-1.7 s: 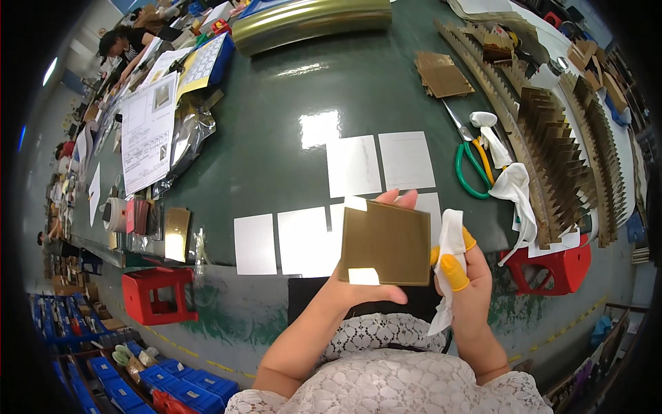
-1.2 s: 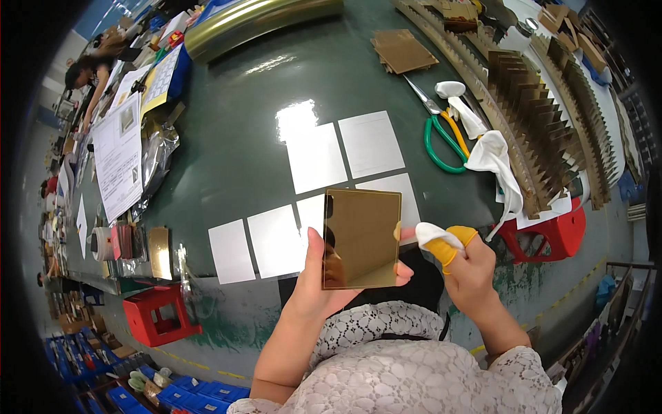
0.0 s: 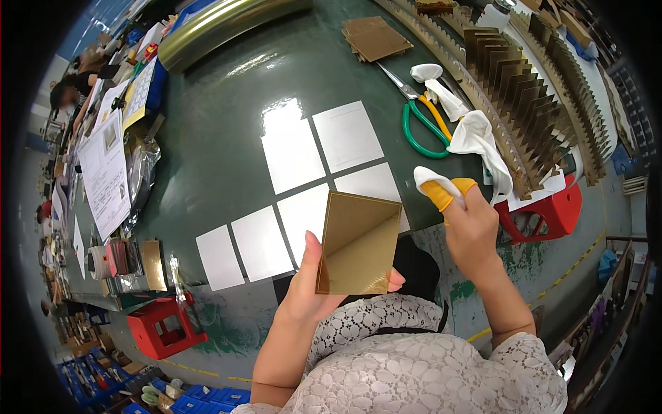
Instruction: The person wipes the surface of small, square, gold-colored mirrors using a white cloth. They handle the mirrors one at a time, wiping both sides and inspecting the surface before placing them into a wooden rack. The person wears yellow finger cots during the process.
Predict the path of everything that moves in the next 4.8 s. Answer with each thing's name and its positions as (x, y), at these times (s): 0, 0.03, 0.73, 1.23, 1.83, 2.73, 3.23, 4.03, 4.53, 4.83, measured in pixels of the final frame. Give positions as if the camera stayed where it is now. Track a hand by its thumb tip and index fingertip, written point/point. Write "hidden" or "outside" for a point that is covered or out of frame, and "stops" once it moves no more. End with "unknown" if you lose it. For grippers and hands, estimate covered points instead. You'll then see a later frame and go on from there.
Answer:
gold rectangular mirror: (359, 243) (359, 243) (362, 245) (364, 238) (356, 230) (348, 230) (344, 227) (377, 253) (395, 254) (311, 211)
white wiping cloth: (432, 181) (433, 181) (439, 186) (435, 184) (449, 187) (461, 189) (424, 214) (396, 225) (434, 210) (447, 182)
left hand: (298, 228)/(385, 233) (298, 228)/(385, 233) (304, 228)/(381, 212) (314, 223)/(387, 215) (298, 212)/(377, 205) (281, 218)/(365, 201) (283, 216)/(366, 200) (369, 249)/(380, 212) (404, 318)/(347, 185) (333, 268)/(257, 155)
right hand: (443, 205)/(430, 189) (445, 205)/(433, 189) (452, 211)/(443, 199) (449, 211)/(441, 201) (438, 208)/(446, 167) (458, 220)/(452, 187) (422, 251)/(413, 223) (379, 309)/(377, 215) (415, 334)/(419, 170) (430, 244)/(452, 142)

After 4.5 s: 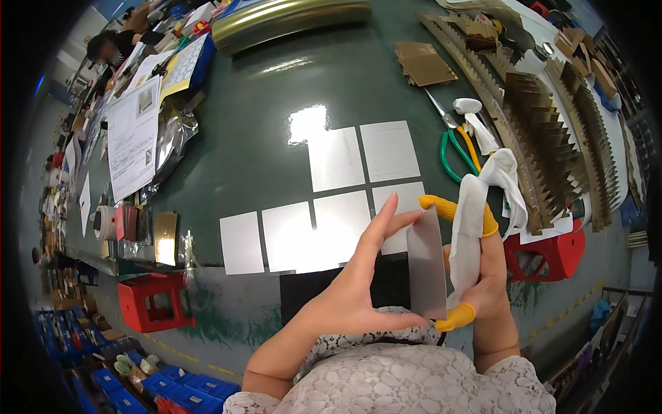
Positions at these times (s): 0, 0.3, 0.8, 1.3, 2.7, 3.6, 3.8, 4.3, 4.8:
gold rectangular mirror: (426, 263) (359, 220) (280, 186) (281, 186) (282, 186) (282, 187) (282, 187) (282, 178) (282, 178)
white wiping cloth: (467, 228) (476, 207) (469, 202) (470, 202) (469, 204) (470, 204) (470, 204) (461, 204) (459, 195)
left hand: (420, 325)/(395, 195) (362, 270)/(314, 150) (273, 208)/(283, 120) (274, 205)/(285, 119) (273, 205)/(284, 120) (273, 206)/(287, 124) (273, 205)/(289, 126) (271, 195)/(285, 119) (369, 127)/(364, 118)
right hand: (434, 337)/(457, 192) (457, 258)/(483, 173) (450, 222)/(478, 181) (448, 225)/(480, 183) (447, 227)/(479, 186) (447, 227)/(480, 186) (448, 227)/(480, 186) (444, 224)/(463, 193) (453, 214)/(457, 190)

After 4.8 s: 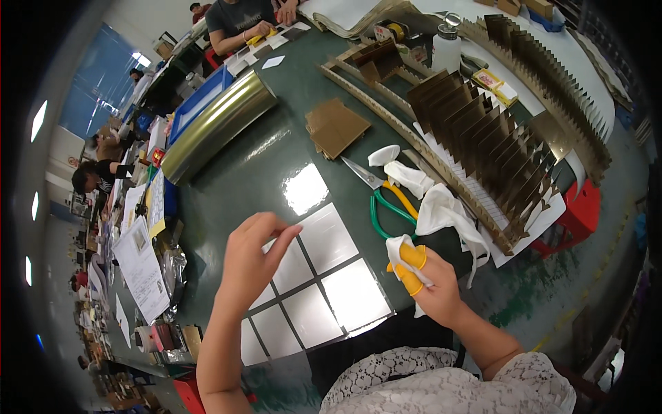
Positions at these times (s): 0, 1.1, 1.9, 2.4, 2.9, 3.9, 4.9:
gold rectangular mirror: (340, 130) (332, 134) (335, 300) (333, 317) (335, 318) (329, 314) (338, 319)
white wiping cloth: (401, 256) (403, 257) (380, 270) (381, 287) (396, 272) (401, 311) (385, 290)
left hand: (291, 234)/(284, 229) (328, 163)/(290, 112) (333, 334)/(278, 283) (331, 348)/(284, 296) (342, 347)/(298, 288) (342, 344)/(291, 282) (346, 347)/(301, 284)
right hand: (402, 274)/(396, 254) (403, 277)/(399, 250) (370, 285)/(372, 246) (368, 302)/(370, 262) (400, 294)/(389, 273) (410, 327)/(415, 321) (403, 304)/(377, 297)

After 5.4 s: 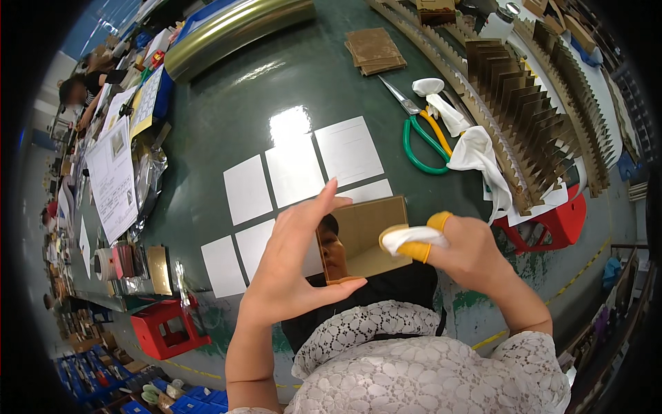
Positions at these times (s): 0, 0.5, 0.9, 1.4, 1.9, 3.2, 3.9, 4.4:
gold rectangular mirror: (363, 239) (360, 237) (369, 245) (361, 237) (346, 224) (370, 251) (324, 245) (330, 242)
white wiping cloth: (411, 238) (398, 246) (404, 218) (392, 248) (403, 274) (426, 195) (399, 217) (410, 233)
left hand: (359, 281)/(334, 179) (358, 278)/(331, 181) (364, 285)/(349, 188) (359, 277)/(342, 179) (341, 266)/(318, 170) (358, 295)/(350, 198) (290, 273)/(318, 180) (283, 224)/(332, 198)
right hand: (422, 256)/(414, 247) (411, 265)/(409, 257) (419, 238)/(399, 227) (409, 268)/(408, 261) (413, 291)/(408, 280) (420, 208)/(415, 176) (395, 224)/(389, 197) (410, 252)/(395, 236)

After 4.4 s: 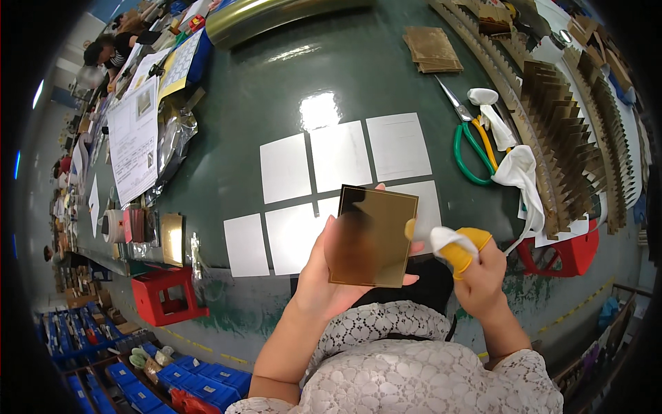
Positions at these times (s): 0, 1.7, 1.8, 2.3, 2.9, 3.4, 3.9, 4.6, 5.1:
gold rectangular mirror: (373, 236) (403, 256) (403, 253) (406, 255) (406, 258) (396, 245) (407, 246) stops
white wiping cloth: (451, 239) (437, 227) (421, 249) (412, 252) (423, 214) (455, 222) (416, 268) (474, 183) (478, 205)
left hand: (329, 210)/(380, 191) (370, 227)/(418, 228) (371, 226)/(417, 229) (367, 223)/(421, 230) (374, 224)/(417, 226) (355, 216)/(405, 202) (366, 219)/(417, 209) (368, 218)/(418, 210) (347, 212)/(428, 217)
right hand: (447, 257)/(437, 239) (433, 259)/(423, 238) (426, 273)/(414, 253) (423, 277)/(406, 258) (430, 249)/(425, 230) (459, 249)/(455, 232) (422, 287)/(408, 268) (476, 214)/(468, 188) (475, 220)/(477, 175)

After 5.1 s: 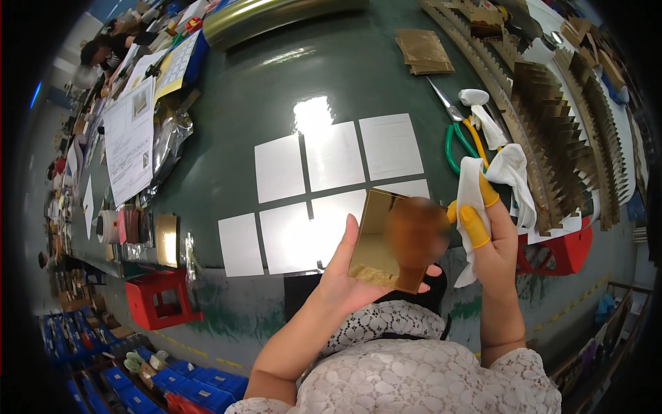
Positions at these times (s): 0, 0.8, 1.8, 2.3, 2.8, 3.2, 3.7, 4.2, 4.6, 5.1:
gold rectangular mirror: (395, 241) (394, 239) (396, 244) (396, 243) (397, 244) (371, 252) (226, 191) (236, 181) stops
white wiping cloth: (470, 202) (460, 199) (455, 201) (452, 198) (449, 208) (430, 216) (479, 192) stops
left hand: (340, 211)/(420, 214) (341, 212)/(414, 214) (346, 214)/(416, 218) (348, 214)/(417, 220) (406, 314)/(389, 216) (369, 331)/(373, 193) (239, 235)/(212, 139) (229, 214)/(242, 139) stops
right hand: (466, 216)/(467, 173) (456, 218)/(459, 177) (452, 215)/(454, 174) (446, 216)/(447, 178) (446, 212)/(439, 182) (428, 221)/(422, 190) (471, 202)/(478, 174) (469, 207)/(475, 181) stops

